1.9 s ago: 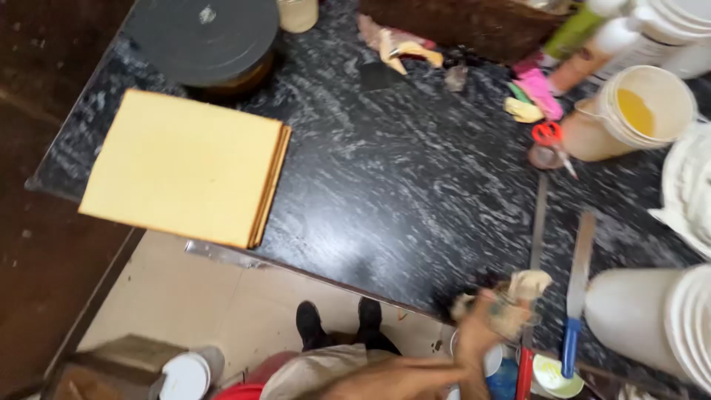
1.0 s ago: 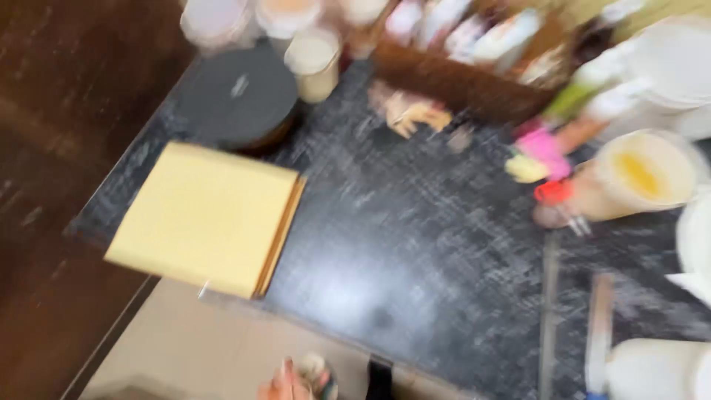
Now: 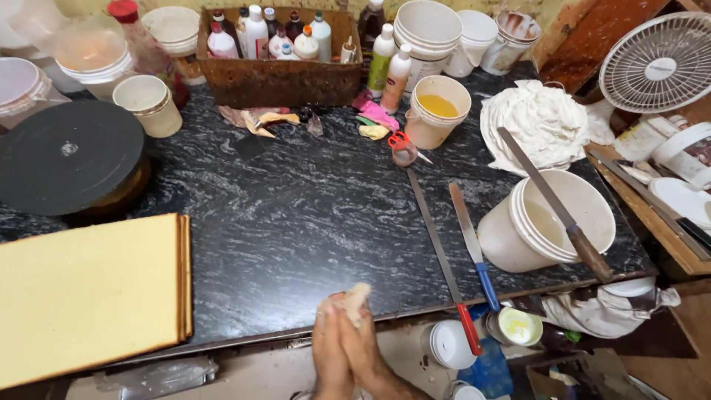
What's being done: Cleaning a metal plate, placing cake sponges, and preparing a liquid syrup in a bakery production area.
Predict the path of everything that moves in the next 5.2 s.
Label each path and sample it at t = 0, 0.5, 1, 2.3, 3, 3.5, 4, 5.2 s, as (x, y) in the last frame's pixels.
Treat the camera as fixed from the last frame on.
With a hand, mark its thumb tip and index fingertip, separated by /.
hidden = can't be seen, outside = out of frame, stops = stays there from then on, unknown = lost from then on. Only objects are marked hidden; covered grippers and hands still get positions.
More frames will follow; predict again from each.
beige cloth with teal stripes: (349, 304) (372, 207) (322, 370) (343, 324) (320, 336) (339, 341) (311, 307) hidden
left hand: (332, 313)/(341, 296) (288, 338)/(343, 316) (294, 347)/(307, 339) (299, 323)/(326, 319) (293, 363)/(281, 355) (311, 361)/(306, 352) (331, 332)/(284, 307) outside
right hand: (341, 320)/(344, 304) (376, 202)/(370, 184) (322, 357)/(318, 308) (311, 334)/(313, 320) (329, 311)/(317, 313) (336, 330)/(329, 315) (344, 287)/(271, 293) unknown

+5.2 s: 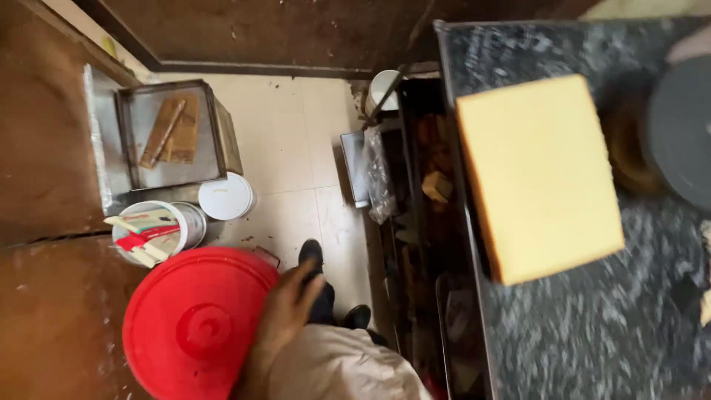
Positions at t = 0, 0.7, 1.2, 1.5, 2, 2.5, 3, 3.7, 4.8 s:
left hand: (323, 283)/(314, 261) (330, 273)/(331, 275) (335, 285)/(336, 282) (332, 281)/(331, 279) (279, 308)/(282, 308) (221, 330)/(188, 342) outside outside (299, 390)/(296, 378)

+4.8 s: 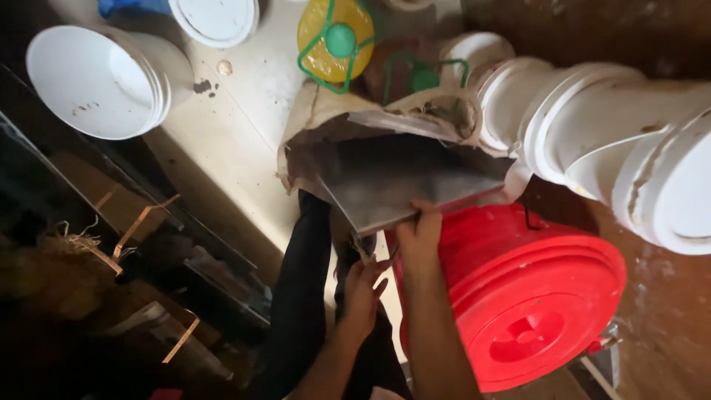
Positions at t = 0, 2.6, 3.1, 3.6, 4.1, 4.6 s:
rectangular metal plate: (409, 183) hidden outside outside outside outside
right hand: (414, 200)/(411, 192) outside unknown

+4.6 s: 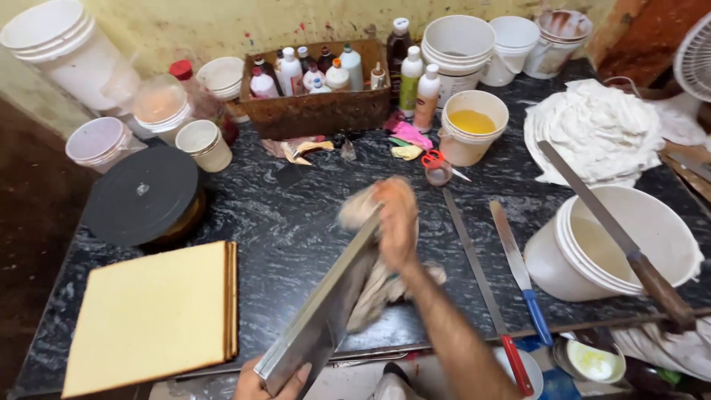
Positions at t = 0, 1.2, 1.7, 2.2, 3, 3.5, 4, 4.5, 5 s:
beige cloth with teal stripes: (380, 250) (379, 233) (406, 202) (361, 249) (457, 206) (403, 264) (463, 195) (425, 250) (429, 207)
rectangular metal plate: (324, 306) (309, 325) (350, 291) (384, 252) (353, 284) (347, 310) (379, 288) (413, 263) (384, 261)
left hand: (303, 366)/(299, 341) (334, 331)/(335, 318) (325, 340)/(328, 322) (325, 350)/(323, 323) (322, 339)/(324, 327) (312, 355)/(312, 334) (303, 363)/(317, 339) (350, 339)/(357, 323) (349, 316)/(348, 309)
right hand: (382, 210)/(374, 194) (336, 291)/(334, 272) (438, 202)/(420, 191) (354, 279)/(354, 269) (413, 228)/(413, 211) (415, 240)/(412, 222) (478, 209)/(460, 204) (369, 299)/(382, 294) (365, 271)/(368, 264)

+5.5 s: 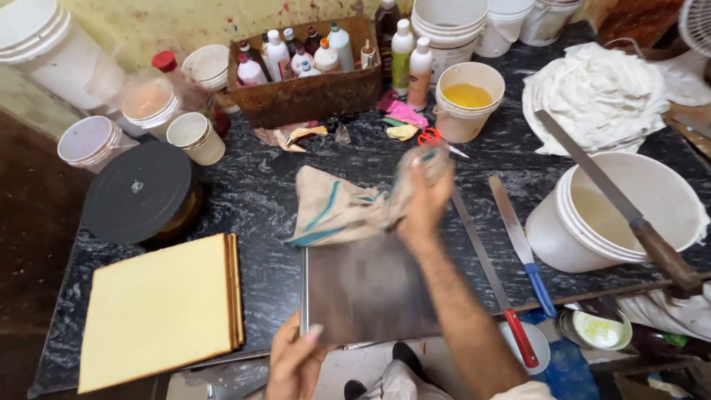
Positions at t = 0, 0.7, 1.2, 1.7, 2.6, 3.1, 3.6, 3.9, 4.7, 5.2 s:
beige cloth with teal stripes: (361, 202) (323, 252) (362, 272) (432, 281) (459, 282) (356, 312) (383, 304) (387, 274) (360, 204) (233, 164)
rectangular metal plate: (369, 287) (370, 289) (358, 278) (347, 273) (358, 274) (351, 275) stops
left hand: (318, 329)/(325, 299) (306, 303)/(316, 295) (299, 286)/(315, 302) (289, 284)/(306, 290) (295, 295)/(285, 308) (361, 324)/(355, 303) (323, 384)/(346, 356) (357, 284)/(358, 272) (226, 349)/(242, 313) (94, 328)/(74, 328)
right hand: (413, 166)/(420, 163) (334, 244)/(328, 219) (358, 285)/(354, 264) (431, 287)/(429, 268) (470, 266)/(460, 264) (359, 321)/(364, 277) unknown

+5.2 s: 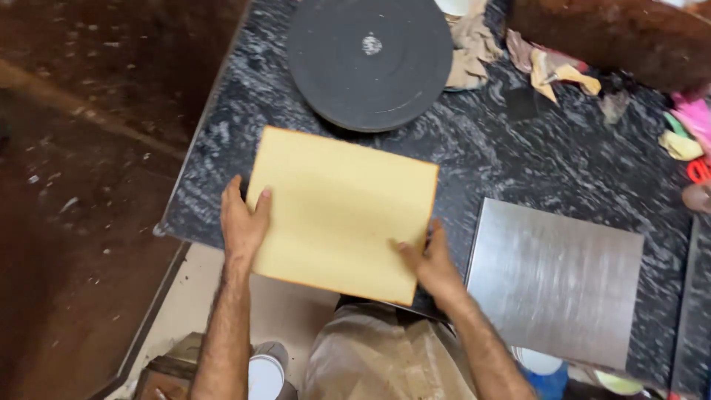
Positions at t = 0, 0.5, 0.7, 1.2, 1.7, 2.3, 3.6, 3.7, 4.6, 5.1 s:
rectangular yellow cake sponge layer: (340, 214) (338, 213) (335, 210) (372, 226) (555, 278) (540, 262) (531, 260) (532, 262) (542, 261) (553, 261)
left hand: (268, 193)/(240, 179) (272, 182)/(244, 170) (269, 186)/(264, 180) (313, 207)/(315, 193) (505, 264)/(501, 253) (490, 236)/(488, 228) (489, 245)/(468, 207) (482, 244)/(462, 206) (522, 329)/(503, 274) (518, 243)/(486, 194)
right hand: (404, 242)/(433, 219) (409, 225)/(408, 225) (401, 230)/(398, 217) (452, 249)/(444, 227) (624, 300)/(615, 279) (614, 280)/(601, 264) (613, 272)/(633, 252) (628, 277)/(637, 257) (566, 342)/(622, 306) (619, 307)/(642, 282)

